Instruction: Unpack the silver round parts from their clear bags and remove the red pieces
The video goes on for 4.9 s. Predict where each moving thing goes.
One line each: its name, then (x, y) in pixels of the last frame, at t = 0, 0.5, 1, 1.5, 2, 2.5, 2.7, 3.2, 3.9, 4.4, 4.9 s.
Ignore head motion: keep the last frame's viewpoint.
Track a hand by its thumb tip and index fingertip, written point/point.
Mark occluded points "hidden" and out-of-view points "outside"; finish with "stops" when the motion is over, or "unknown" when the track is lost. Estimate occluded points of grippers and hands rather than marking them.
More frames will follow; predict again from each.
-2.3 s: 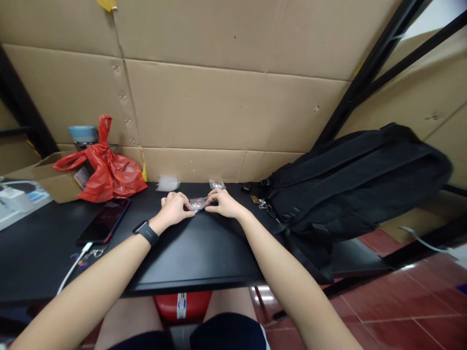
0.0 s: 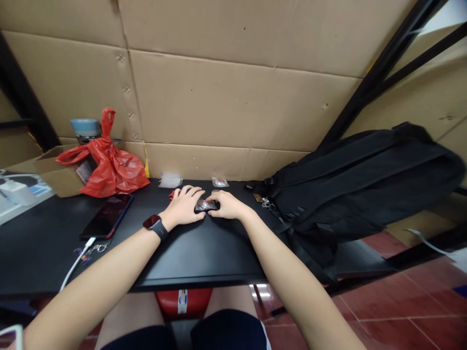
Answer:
clear bag with silver round parts: (207, 205) (206, 201) (206, 200) (201, 193) (199, 183) (199, 181) stops
silver round disc: hidden hidden hidden hidden (221, 206) (221, 206) (221, 206) (220, 201) (218, 202) (208, 195) (196, 191)
left hand: (204, 212)/(207, 196) (200, 199)/(200, 199) (199, 197)/(201, 194) (201, 207)/(206, 201) (169, 186)/(172, 187) (174, 193)/(178, 193) (171, 198)/(174, 197) (174, 201)/(173, 206) (176, 205)/(174, 210) (184, 204)/(185, 205) (194, 195)/(190, 188)
right hand: (210, 212)/(204, 204) (204, 200)/(206, 204) (216, 199)/(213, 195) (209, 203)/(204, 197) (203, 192)/(202, 186) (206, 189)/(203, 182) (216, 206)/(213, 194) (218, 204)/(216, 198) (220, 204)/(216, 201) (209, 202)/(205, 196) (199, 202)/(195, 188)

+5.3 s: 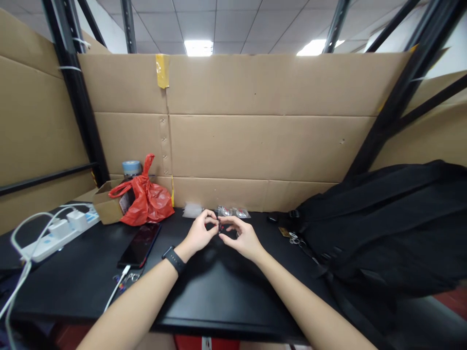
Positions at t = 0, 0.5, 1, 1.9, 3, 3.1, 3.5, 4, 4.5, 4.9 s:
silver round disc: (220, 226) (224, 226) (223, 247) stops
small red loop piece: (216, 225) (223, 229) (223, 242) stops
silver round disc: hidden hidden hidden (242, 236) (224, 226) (224, 227) (224, 229) stops
left hand: (221, 230)/(216, 222) (222, 230)/(218, 223) (219, 238)/(223, 235) (198, 233)/(200, 235) (223, 229)/(223, 230) (223, 228)/(223, 231) (222, 230)/(223, 231) (224, 231)/(224, 231) (221, 223)/(223, 225) (222, 235)/(225, 226)
right hand: (222, 237)/(220, 223) (225, 230)/(225, 234) (227, 239)/(227, 243) (242, 242)/(241, 233) (223, 237)/(226, 220) (223, 238)/(226, 221) (221, 238)/(226, 230) (226, 228)/(225, 234) (226, 233)/(228, 237) (226, 232)/(229, 237)

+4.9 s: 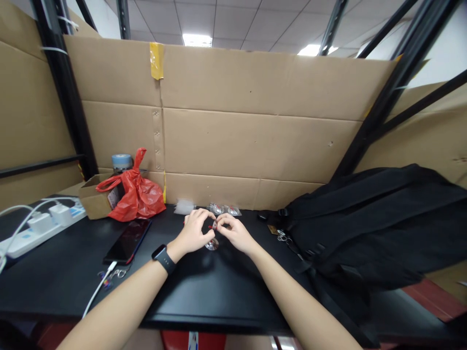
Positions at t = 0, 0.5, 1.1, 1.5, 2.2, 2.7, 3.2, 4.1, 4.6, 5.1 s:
silver round disc: (212, 244) (212, 244) (216, 237) (216, 225) (215, 228) (219, 222) (237, 217) (231, 240) (226, 242) (225, 245)
small red loop piece: (212, 237) (213, 234) (215, 230) (219, 222) (221, 222) (222, 223) (226, 229) (233, 241) (229, 241) (229, 244)
silver round disc: (215, 226) (207, 231) (206, 227) (212, 225) (213, 228) (217, 221) (233, 216) (228, 241) (223, 243) (222, 246)
small red loop piece: (215, 227) (213, 230) (203, 225) (210, 228) (212, 226) (213, 224) hidden hidden hidden hidden
small clear plastic bag: hidden hidden hidden hidden hidden hidden (201, 219) (216, 239) stops
left hand: (212, 230)/(215, 221) (213, 233)/(212, 233) (202, 224)/(204, 226) (215, 226)/(211, 228) (214, 229)/(213, 230) (182, 218)/(186, 213) (200, 222)/(201, 216) (218, 255)/(218, 234) (216, 253)/(219, 235) (216, 251)/(218, 235)
right hand: (216, 227)/(218, 232) (216, 228)/(215, 232) (217, 233)/(217, 234) (217, 221)/(219, 224) (213, 234)/(212, 223) (217, 229)/(217, 218) (227, 219)/(229, 209) (227, 254)/(229, 245) (224, 251)/(225, 247) (231, 254)/(218, 247)

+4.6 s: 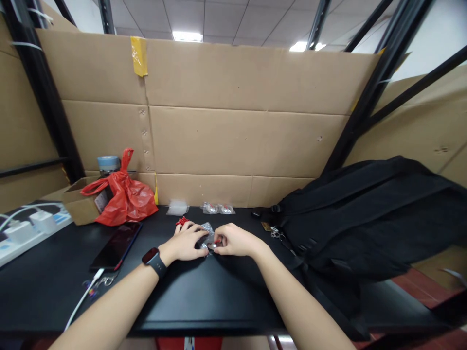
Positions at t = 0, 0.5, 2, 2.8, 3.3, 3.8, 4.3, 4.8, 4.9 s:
small clear plastic bag: (207, 236) (206, 237) (205, 240) (200, 233) (203, 223) (205, 232) (200, 232) (197, 221) (195, 219)
left hand: (209, 254)/(211, 235) (208, 252)/(210, 235) (205, 253)/(208, 226) (189, 235)/(199, 231) (194, 227)/(195, 223) (202, 238)/(204, 226) (195, 230)/(199, 218) (180, 212)/(183, 206) (177, 212)/(179, 207)
right hand: (217, 252)/(217, 247) (223, 254)/(210, 248) (209, 231)/(210, 228) (210, 237)/(209, 233) (213, 226)/(214, 231) (207, 237)/(203, 228) (210, 235)/(207, 226) (204, 232)/(200, 224) (202, 227)/(198, 221)

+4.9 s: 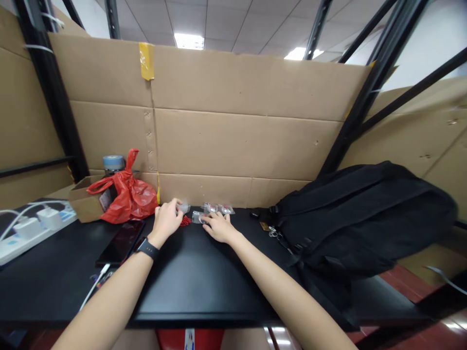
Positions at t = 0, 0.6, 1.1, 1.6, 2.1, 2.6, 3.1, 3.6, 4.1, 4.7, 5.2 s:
silver round disc: hidden hidden (225, 228) (224, 219) (212, 225) (210, 227) (209, 226) (211, 223) (211, 224) (211, 226) (213, 228)
small red loop piece: hidden hidden (189, 222) (204, 222) (208, 224) (208, 227) (209, 225) (209, 224) (209, 225) (208, 225) (211, 227)
left hand: (180, 210)/(182, 205) (189, 220)/(192, 218) (187, 222)/(188, 224) (203, 221)/(203, 224) (207, 223)/(207, 228) (208, 223)/(208, 228) (205, 225)/(207, 230) (209, 223)/(211, 226) stops
right hand: (203, 226)/(200, 219) (219, 230)/(217, 220) (225, 235)/(223, 224) (222, 226)/(221, 214) (210, 235)/(212, 218) (208, 236)/(211, 219) (206, 237)/(214, 228) (208, 232)/(215, 224) (208, 236)/(214, 223) (214, 222)/(212, 228) (212, 228)/(211, 231)

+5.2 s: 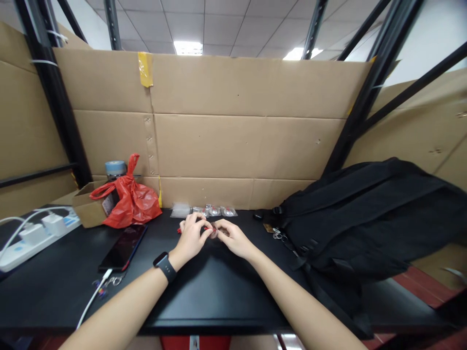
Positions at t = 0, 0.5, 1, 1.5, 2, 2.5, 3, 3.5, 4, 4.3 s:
silver round disc: (215, 231) (211, 232) (216, 241) (216, 241) (216, 241) (216, 241) (216, 241) (216, 241) (216, 241) (213, 228)
small red loop piece: (213, 230) (215, 233) (219, 238) (219, 238) (219, 238) (219, 238) (219, 238) (219, 237) (220, 236) (216, 229)
silver round disc: hidden hidden (230, 231) (229, 232) (216, 227) (211, 226) (212, 225) (214, 230) (206, 230) (210, 229)
small red loop piece: hidden hidden hidden (188, 227) (202, 227) (209, 225) (211, 226) (216, 231) (202, 229) (207, 230)
left hand: (211, 229)/(212, 232) (216, 236)/(216, 230) (182, 223)/(189, 218) (188, 225)/(190, 227) (202, 228)/(201, 228) (210, 226)/(210, 227) (210, 224)/(210, 226) (215, 233)/(215, 229) (204, 227)/(205, 231) (209, 228)/(209, 230)
right hand: (214, 231)/(213, 234) (216, 231)/(218, 236) (227, 236)/(225, 228) (230, 234)/(228, 227) (217, 232)/(217, 224) (212, 235)/(213, 222) (213, 228)/(212, 230) (215, 227)/(215, 234) (219, 238)/(219, 240) (215, 227)/(215, 229)

